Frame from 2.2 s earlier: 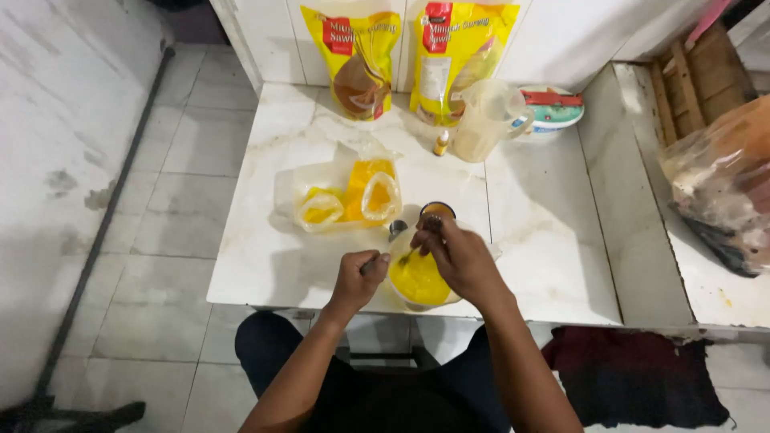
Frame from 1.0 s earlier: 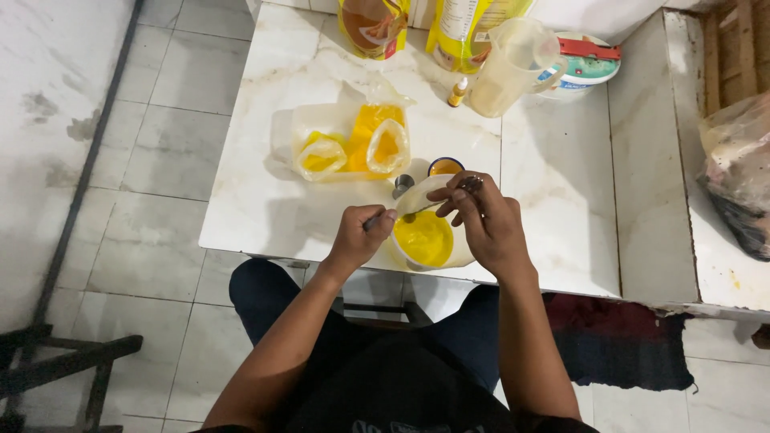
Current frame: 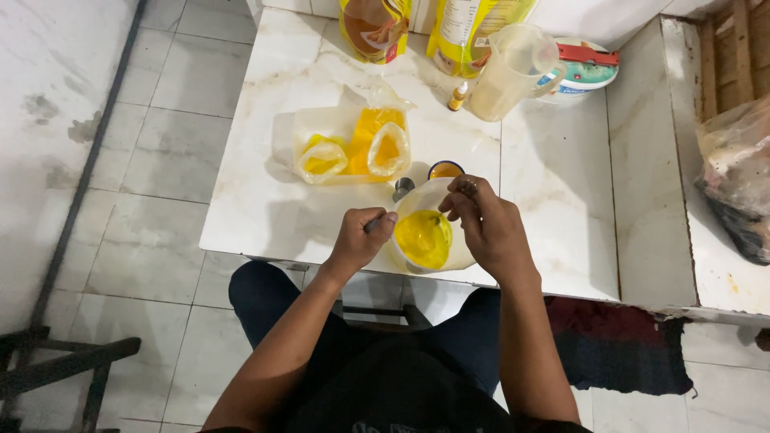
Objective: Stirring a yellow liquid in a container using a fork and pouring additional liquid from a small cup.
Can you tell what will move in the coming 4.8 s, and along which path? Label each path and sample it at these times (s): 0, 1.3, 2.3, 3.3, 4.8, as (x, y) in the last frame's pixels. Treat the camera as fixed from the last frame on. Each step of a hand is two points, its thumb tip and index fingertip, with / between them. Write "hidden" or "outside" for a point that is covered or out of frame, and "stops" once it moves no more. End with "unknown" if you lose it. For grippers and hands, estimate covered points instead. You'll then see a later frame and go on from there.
right hand: (459, 196)/(452, 187) (443, 205)/(436, 200) (444, 214)/(436, 205) (439, 219)/(431, 217) (451, 212)/(443, 202)

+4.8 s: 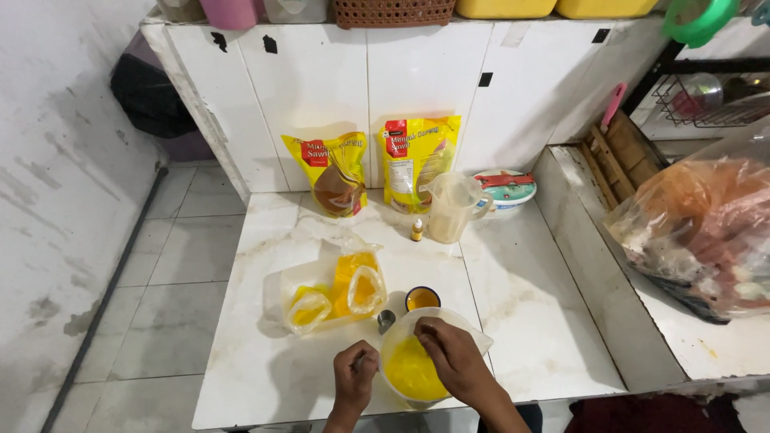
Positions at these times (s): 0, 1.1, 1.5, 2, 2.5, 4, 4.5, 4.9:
right hand: (423, 335)/(416, 327) (421, 337)/(419, 334) (418, 343)/(415, 340) (425, 340)/(417, 342) (426, 341)/(421, 345) (432, 332)/(429, 352) stops

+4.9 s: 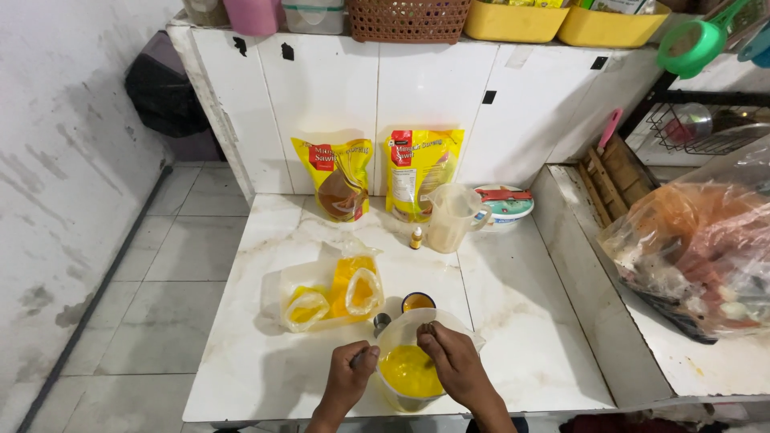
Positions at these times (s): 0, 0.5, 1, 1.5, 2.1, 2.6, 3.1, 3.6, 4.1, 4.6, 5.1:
left hand: (380, 345)/(369, 366) (379, 345)/(368, 367) (378, 345)/(369, 367) (378, 345)/(367, 366) (378, 344)/(366, 366) (379, 344)/(365, 368) (378, 346)/(369, 368) (378, 346)/(371, 369) (377, 345)/(377, 365) (365, 345)/(365, 370) (361, 348)/(369, 371)
right hand: (423, 335)/(422, 348) (423, 336)/(420, 352) (424, 335)/(418, 347) (419, 336)/(416, 345) (423, 334)/(415, 348) (423, 327)/(423, 332) (412, 345)/(410, 351) (414, 333)/(410, 332) (432, 328)/(431, 328) (414, 342)/(413, 349) (422, 328)/(417, 325)

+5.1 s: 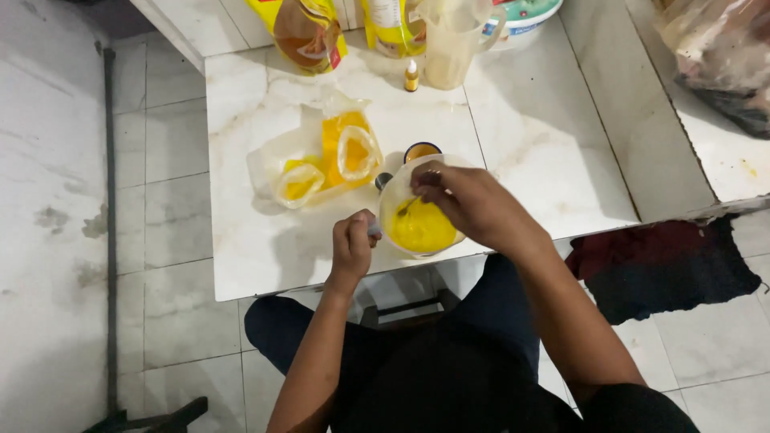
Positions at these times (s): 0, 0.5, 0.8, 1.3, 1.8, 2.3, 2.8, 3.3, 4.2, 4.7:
left hand: (362, 216)/(376, 237) (360, 212)/(378, 237) (359, 211)/(377, 237) (365, 222)/(383, 247) (500, 284)/(513, 270) (442, 262)/(449, 256) (374, 229)/(368, 250) (380, 218)/(368, 246) (380, 221)/(368, 254) (377, 225)/(360, 255)
right hand: (423, 187)/(415, 184) (434, 210)/(429, 203) (430, 194)/(424, 192) (412, 208)/(401, 201) (534, 256)/(531, 252) (499, 208)/(498, 207) (398, 210)/(393, 205) (410, 203)/(398, 208) (405, 196)/(413, 224) (415, 191)/(418, 213)

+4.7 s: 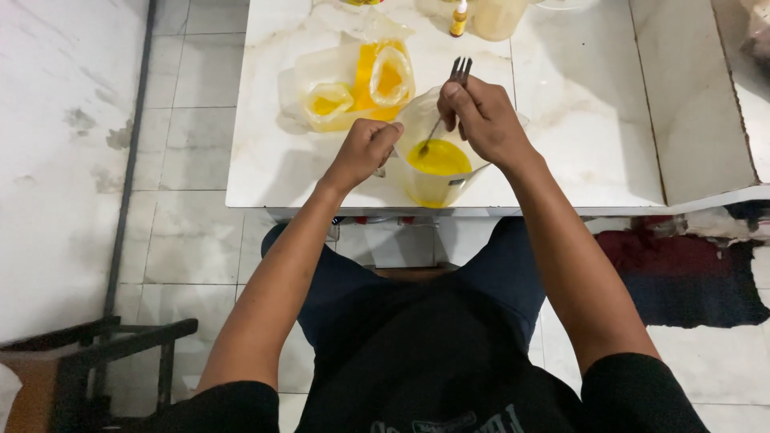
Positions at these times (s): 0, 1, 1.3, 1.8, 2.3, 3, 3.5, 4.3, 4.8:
right hand: (450, 85)/(448, 114) (447, 81)/(439, 107) (442, 86)/(433, 111) (437, 92)/(435, 111) (438, 88)/(434, 118) (437, 93)/(433, 118) (441, 82)/(437, 104) (438, 106)/(438, 114) (447, 105)/(426, 98)

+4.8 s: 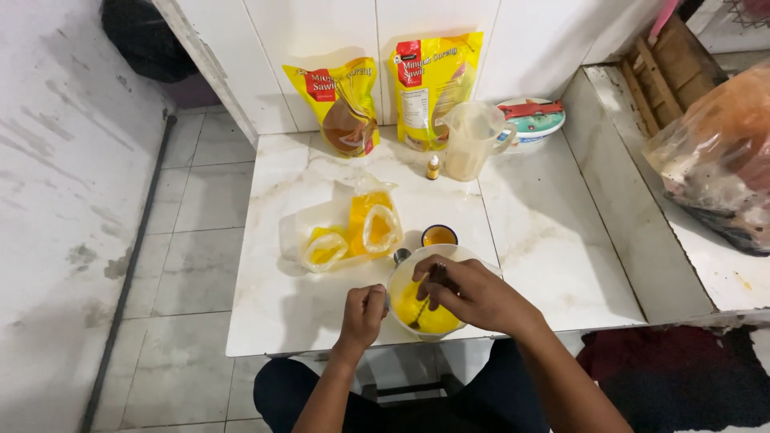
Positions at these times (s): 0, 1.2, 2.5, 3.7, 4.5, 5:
right hand: (431, 287)/(413, 278) (420, 282)/(412, 275) (431, 266)/(420, 265) (425, 264)/(416, 270) (424, 267)/(417, 275) (425, 270)/(418, 277)

